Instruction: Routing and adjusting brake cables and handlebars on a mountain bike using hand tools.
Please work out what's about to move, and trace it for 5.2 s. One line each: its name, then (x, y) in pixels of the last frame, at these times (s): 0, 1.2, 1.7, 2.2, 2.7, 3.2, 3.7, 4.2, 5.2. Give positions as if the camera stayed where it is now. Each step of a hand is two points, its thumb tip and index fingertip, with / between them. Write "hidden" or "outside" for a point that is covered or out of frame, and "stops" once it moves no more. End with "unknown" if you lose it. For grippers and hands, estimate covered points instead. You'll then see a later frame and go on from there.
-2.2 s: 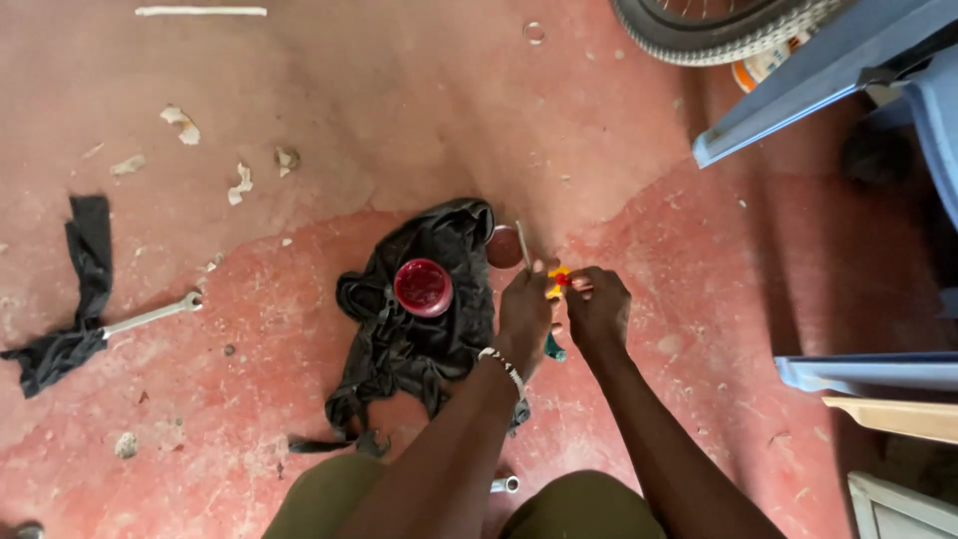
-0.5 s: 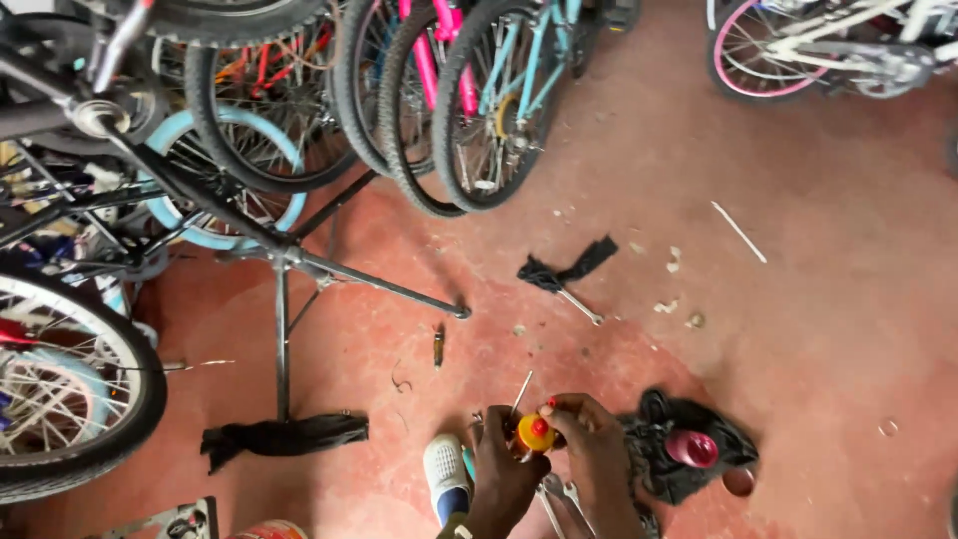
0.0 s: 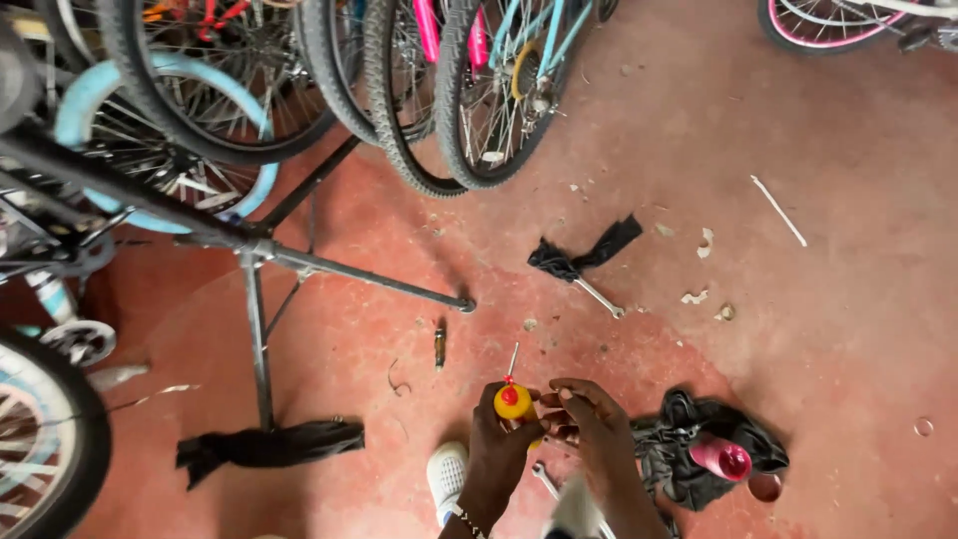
yellow oil bottle with red nozzle: (513, 403) (408, 440) (388, 475) (383, 473) (465, 495) (407, 485) (397, 496) (382, 478) hidden
screwdriver with teal handle: (510, 371) (372, 435) (352, 468) (410, 479) (428, 489) (372, 484) (364, 496) (345, 474) (253, 444)
long black rag: (269, 446) (269, 446) (286, 464) (384, 465) (448, 456) (364, 491) (377, 484) (336, 506) (190, 253)
small silver wrench: hidden hidden (301, 449) (301, 449) (301, 449) (301, 449) (358, 448) hidden hidden
left hand: (543, 429)/(531, 393) (413, 433)/(396, 427) (395, 466)/(381, 466) (367, 463)/(380, 443) (465, 471)/(461, 469) (398, 467)/(396, 466) (389, 479)/(387, 480) (379, 460)/(371, 456) (289, 331)/(248, 321)
right hand: (568, 402)/(555, 386) (421, 414)/(421, 417) (419, 455)/(421, 445) (414, 449)/(422, 467) (491, 435)/(511, 435) (375, 446)/(378, 433) (399, 425)/(395, 418) (427, 418)/(420, 412) (217, 346)/(191, 281)

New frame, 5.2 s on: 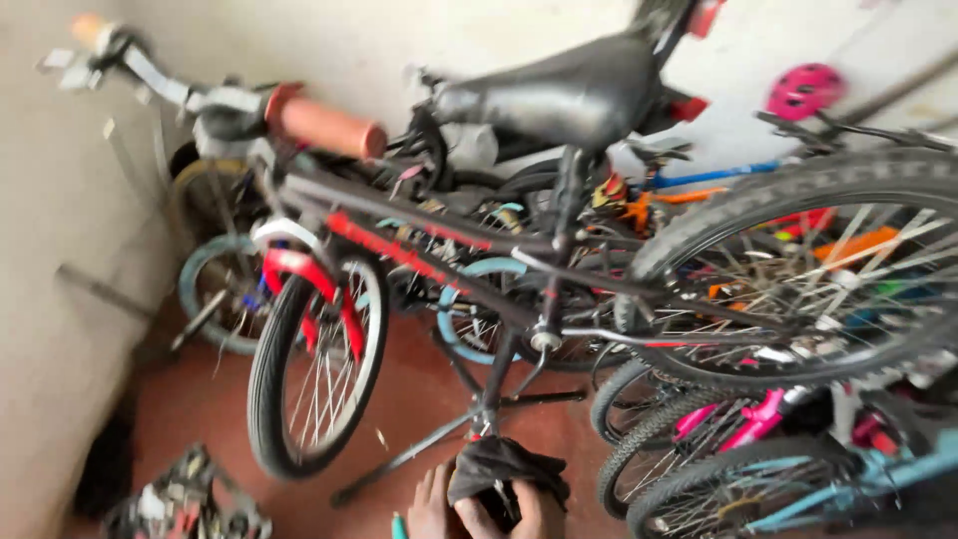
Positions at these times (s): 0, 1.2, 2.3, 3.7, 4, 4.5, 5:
yellow oil bottle with red nozzle: hidden (500, 399) (478, 348) (482, 395) (470, 392) (480, 403) (469, 433)
screwdriver with teal handle: (400, 526) hidden hidden hidden hidden hidden (560, 272)
long black rag: (504, 470) (538, 367) (511, 366) (686, 211) (691, 213) (612, 240) (514, 376)
small silver wrench: hidden hidden hidden (650, 228) (660, 230) (580, 236) (516, 333)
left hand: (470, 497)/(461, 466) (489, 344)/(537, 350) (485, 337)/(509, 342) (495, 381)/(506, 357) (481, 377)/(490, 354) (495, 391)/(504, 369) (479, 394)/(523, 362)
right hand: (467, 505)/(486, 465) (534, 384)/(533, 369) (499, 389)/(520, 380) (650, 251)/(666, 224) (658, 254)/(671, 223) (587, 253)/(584, 235) (531, 395)/(525, 385)

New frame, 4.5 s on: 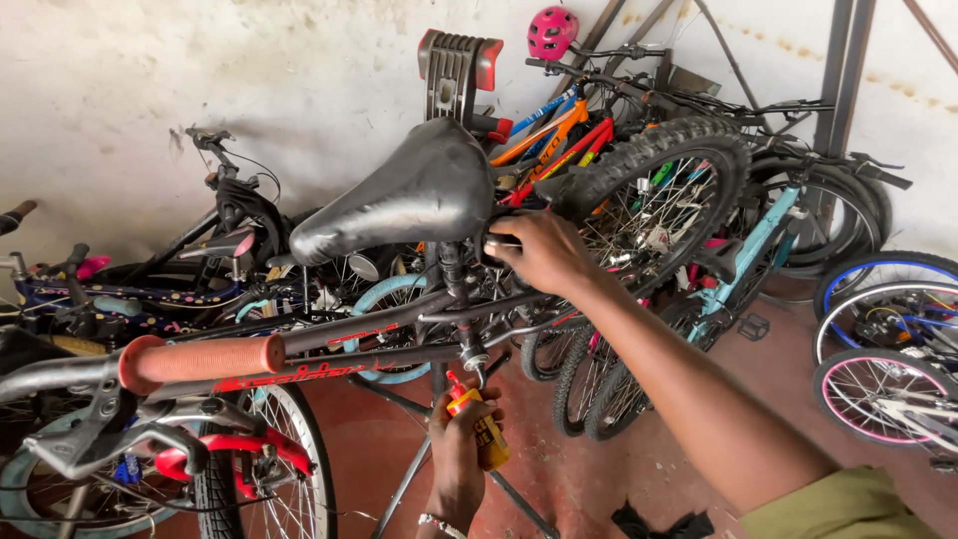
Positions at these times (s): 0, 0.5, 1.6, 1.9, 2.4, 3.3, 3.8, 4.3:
yellow oil bottle with red nozzle: (477, 427) (486, 459) (435, 526) (432, 522) (427, 533) outside outside outside
long black rag: (521, 228) (514, 399) (467, 472) (463, 474) (463, 484) (442, 509) (453, 520) (443, 515)
small silver wrench: (506, 246) (522, 382) (491, 363) (479, 366) (479, 372) (476, 369) stops
left hand: (486, 409)/(479, 382) (478, 422)/(492, 367) (415, 480)/(430, 482) (410, 474)/(427, 480) (406, 485)/(421, 494) (415, 493)/(422, 499) (413, 501)/(433, 506) (418, 498)/(436, 506)
right hand: (501, 246)/(490, 231) (521, 394)/(509, 388) (501, 372)/(493, 365) (488, 368)/(497, 362) (478, 361)/(486, 373) (471, 375)/(479, 369) (476, 373)/(484, 366) (476, 376)/(481, 375)

